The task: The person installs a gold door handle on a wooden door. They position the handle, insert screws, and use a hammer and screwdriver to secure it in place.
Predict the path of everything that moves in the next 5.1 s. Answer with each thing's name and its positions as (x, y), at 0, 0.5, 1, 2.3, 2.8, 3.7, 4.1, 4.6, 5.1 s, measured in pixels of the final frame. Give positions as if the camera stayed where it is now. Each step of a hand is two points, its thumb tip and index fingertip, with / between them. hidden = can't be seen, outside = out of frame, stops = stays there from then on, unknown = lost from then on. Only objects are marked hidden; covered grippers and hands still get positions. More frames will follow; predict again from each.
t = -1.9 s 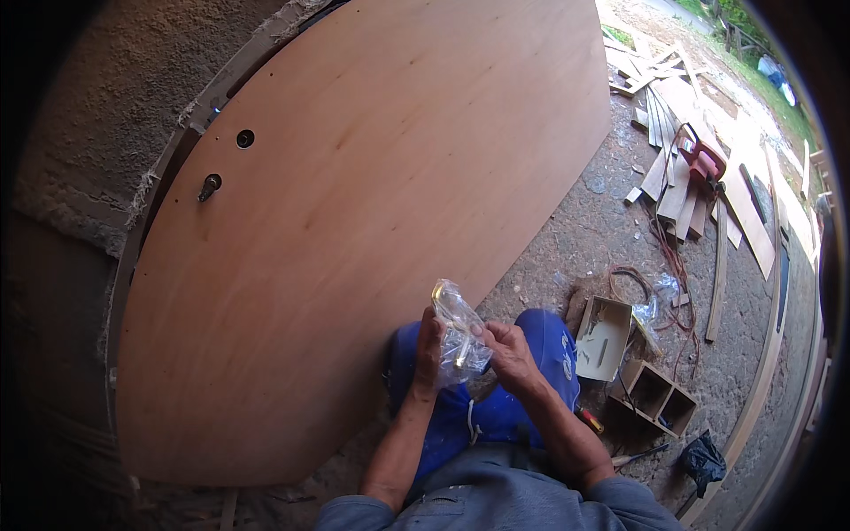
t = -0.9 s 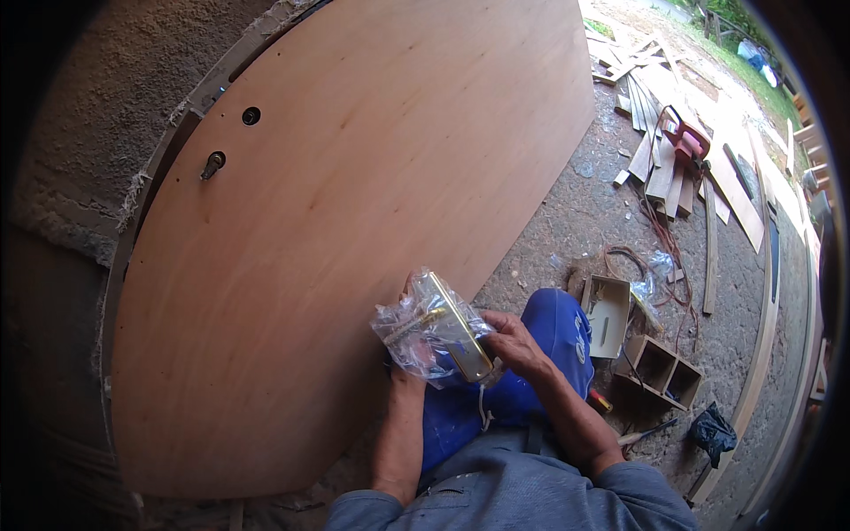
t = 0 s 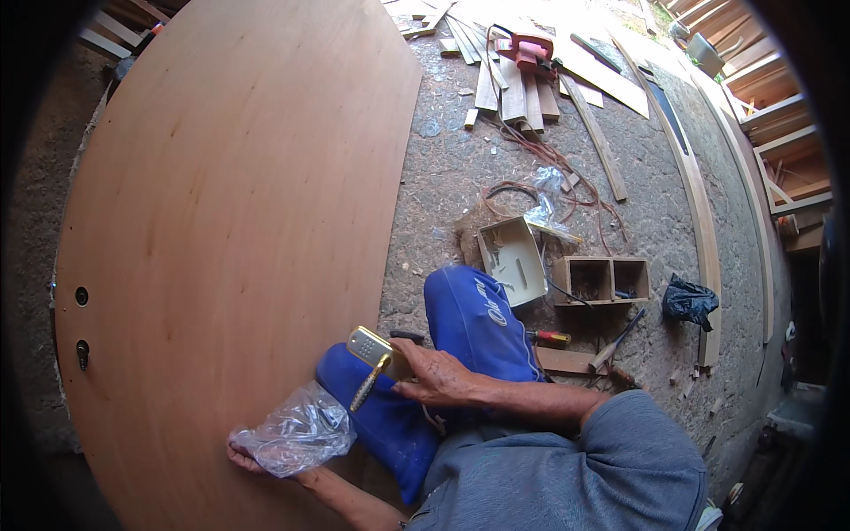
gold door handle with backplate: (381, 358) (377, 344) (379, 337) (372, 356) (366, 365) (175, 349) (134, 354) (113, 307) (101, 311)
clear plastic bag: (297, 433) (358, 492) stops
square metal spindle: (521, 273) (521, 273) hidden (355, 343) (281, 350) (132, 351) (95, 351) (86, 301) hidden
left hand: (235, 445)/(232, 434) (376, 356)/(371, 333) (398, 363)/(358, 328) (379, 375)/(350, 341) (363, 372)/(346, 348) (183, 399)/(165, 375) (143, 416)/(135, 414) (114, 370)/(112, 369) (100, 369)/(106, 362)
right hand: (398, 387)/(390, 341) (386, 363)/(379, 330) (522, 275)/(525, 267) (377, 341)/(364, 328) (368, 352)/(331, 337) (177, 296)/(175, 268) (141, 273)/(144, 252) (120, 223)/(126, 211) (89, 234)/(105, 220)

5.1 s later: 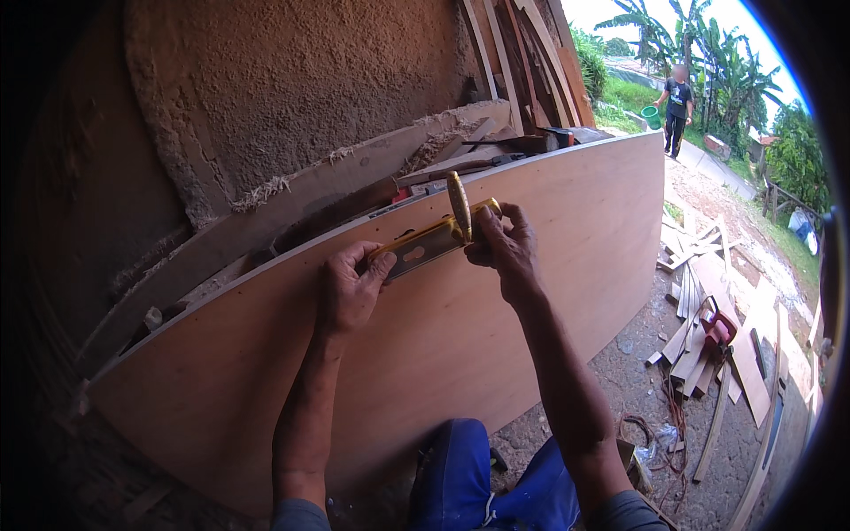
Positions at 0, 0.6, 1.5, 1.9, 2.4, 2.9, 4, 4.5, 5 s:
gold door handle with backplate: (436, 240) (434, 235) (499, 309) (478, 342) (538, 414) (507, 406) (525, 447) stops
gold door handle with backplate: (643, 472) (643, 472) (643, 472) (643, 472) (643, 472) (643, 472) (630, 417) (527, 416) (542, 417)
clear plastic bag: (644, 460) (644, 460) (644, 460) (644, 460) (644, 460) (644, 460) (621, 423) (522, 412) (541, 414)
left hand: (394, 256)/(391, 257) (388, 240)/(382, 239) (456, 332)/(468, 303) (459, 362)/(462, 348) (527, 429)/(528, 428) (495, 419)/(497, 420) (519, 453)/(508, 451) (516, 411)/(520, 415) (534, 409)/(537, 415)
right hand: (485, 206)/(484, 209) (484, 207)/(482, 211) (509, 313)/(489, 311) (531, 381)/(515, 370) (601, 436)/(598, 432) (618, 461)/(618, 460) (634, 425)/(635, 419) (533, 422)/(537, 413) (583, 394)/(590, 378)

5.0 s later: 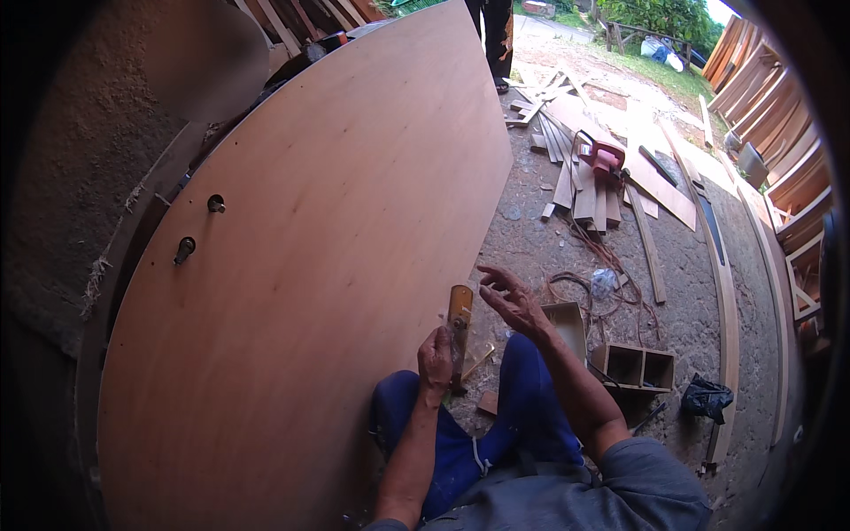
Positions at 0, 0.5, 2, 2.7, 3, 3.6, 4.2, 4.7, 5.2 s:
gold door handle with backplate: (458, 332) (466, 338) (372, 409) (388, 400) (392, 400) (404, 396) (393, 386) (298, 351) (317, 223)
clear plastic bag: (460, 324) (485, 306) (490, 318) stops
wooden door: (325, 252) (325, 252) (325, 252) (325, 252) (325, 252) (325, 252) (325, 252) (325, 252) (297, 291)
left hand: (444, 329)/(454, 331) (446, 336)/(448, 333) (356, 391)/(366, 392) (383, 380)/(389, 387) (388, 380)/(389, 383) (402, 377)/(403, 381) (402, 374)/(384, 357) (293, 333)/(316, 297) (176, 209)/(171, 230)
right hand: (483, 288)/(482, 268) (494, 265)/(493, 269) (553, 315)/(553, 311) (517, 287)/(515, 283) (563, 306)/(564, 306) (503, 308)/(499, 307) (353, 292)/(344, 278) (332, 323)/(319, 302) (337, 209)/(330, 200)

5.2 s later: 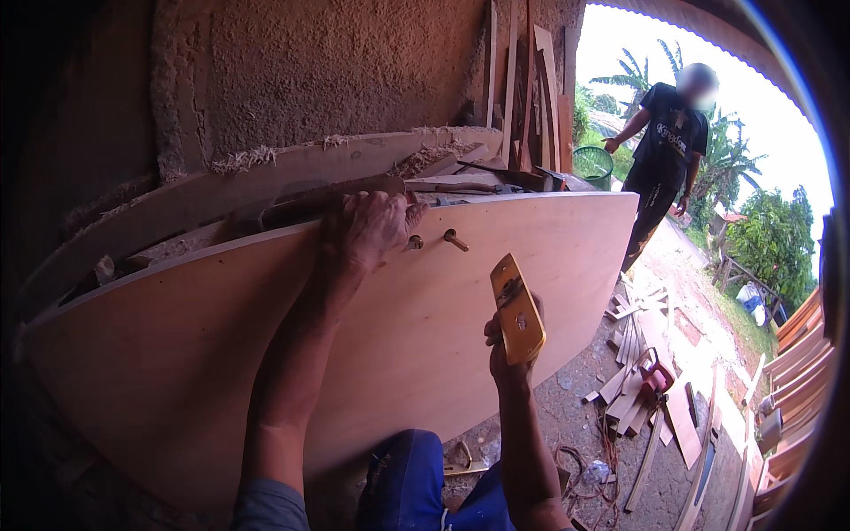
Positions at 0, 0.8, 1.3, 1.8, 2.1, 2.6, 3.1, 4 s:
gold door handle with backplate: (517, 309) (512, 274) (514, 271) (526, 272) (495, 275) (450, 265) (447, 251) (429, 245)
wooden door: (412, 325) (403, 320) (410, 331) (413, 336) (407, 344) (437, 340) (410, 342) (358, 329)
left hand: (418, 204)/(390, 208) (423, 224)/(422, 220) (421, 221)/(414, 223) (425, 221)/(415, 220) (422, 220)/(412, 226) (407, 206)/(390, 223) (410, 213)/(394, 220) (392, 270)/(391, 204)
right hand: (512, 305)/(507, 294) (500, 275)/(508, 260) (516, 264)/(515, 257) (523, 267)/(525, 260) (511, 270)/(510, 261) (474, 267)/(476, 256) (465, 258)/(470, 253) (449, 259)/(455, 247)

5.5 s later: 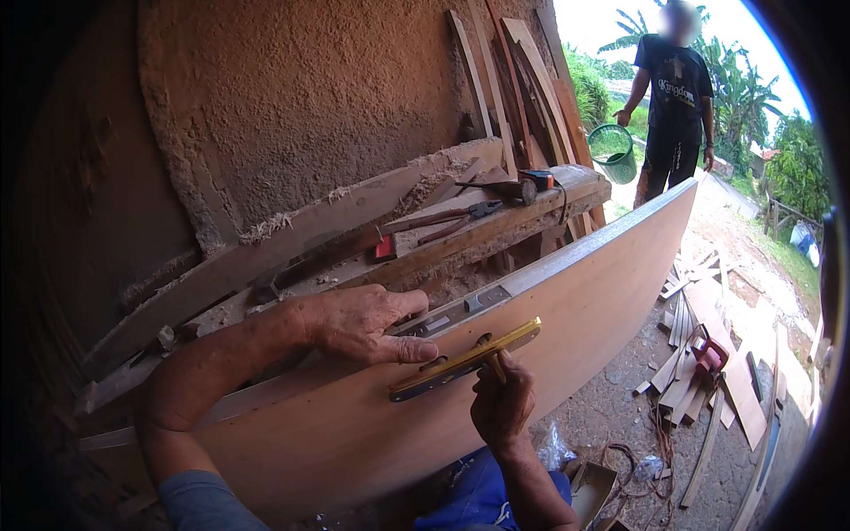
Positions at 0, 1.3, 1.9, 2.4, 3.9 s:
gold door handle with backplate: (465, 361) (522, 430) (521, 432) (510, 434) (449, 355)
wooden door: (438, 418) (485, 407) (485, 406) (480, 406) (427, 417)
left hand: (432, 369)/(414, 322) (519, 392)/(512, 366) (520, 380)/(516, 363) (498, 355)/(507, 369) (447, 368)/(429, 316)
right hand: (478, 370)/(499, 357) (563, 410)/(541, 397) (555, 415)/(535, 402) (519, 430)/(548, 413) (463, 360)/(483, 344)

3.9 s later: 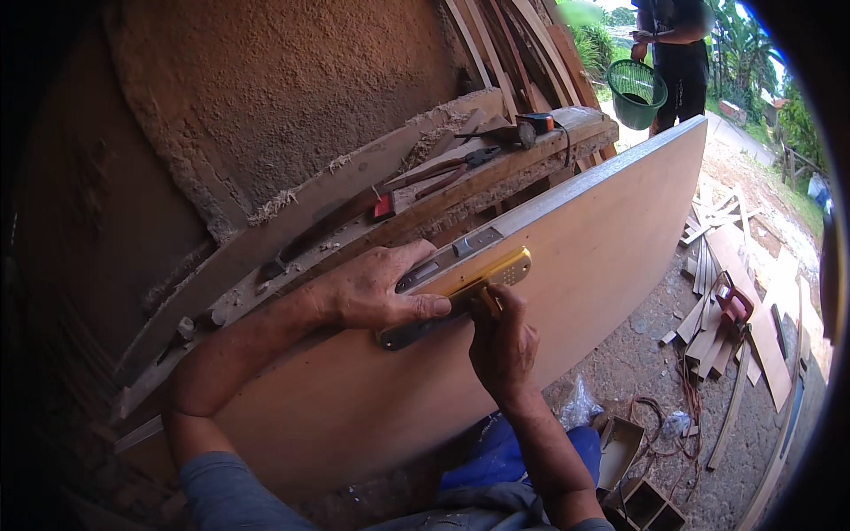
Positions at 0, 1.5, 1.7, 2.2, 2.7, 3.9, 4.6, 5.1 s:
gold door handle with backplate: hidden (528, 432) (541, 430) stops
gold door handle with backplate: (458, 299) (408, 234) (415, 230) (414, 225) (401, 224) (380, 213) (371, 213) (413, 226)
wooden door: (438, 365) (522, 268) (525, 266) (489, 270) (539, 270) (510, 278) (513, 278) (473, 281)
left hand: (452, 312)/(436, 261) (411, 225)/(392, 203) (418, 221)/(390, 201) (419, 218)/(390, 198) (400, 208)/(385, 198) (380, 196)/(374, 192) (373, 196)/(368, 195) (411, 215)/(384, 202)
right hand: (475, 305)/(494, 285) (543, 425)/(544, 422) (553, 422)/(552, 420) (585, 360)/(584, 345) (564, 350)/(572, 323) (556, 422)/(556, 421) (601, 457)/(599, 454) (619, 437)/(622, 431)

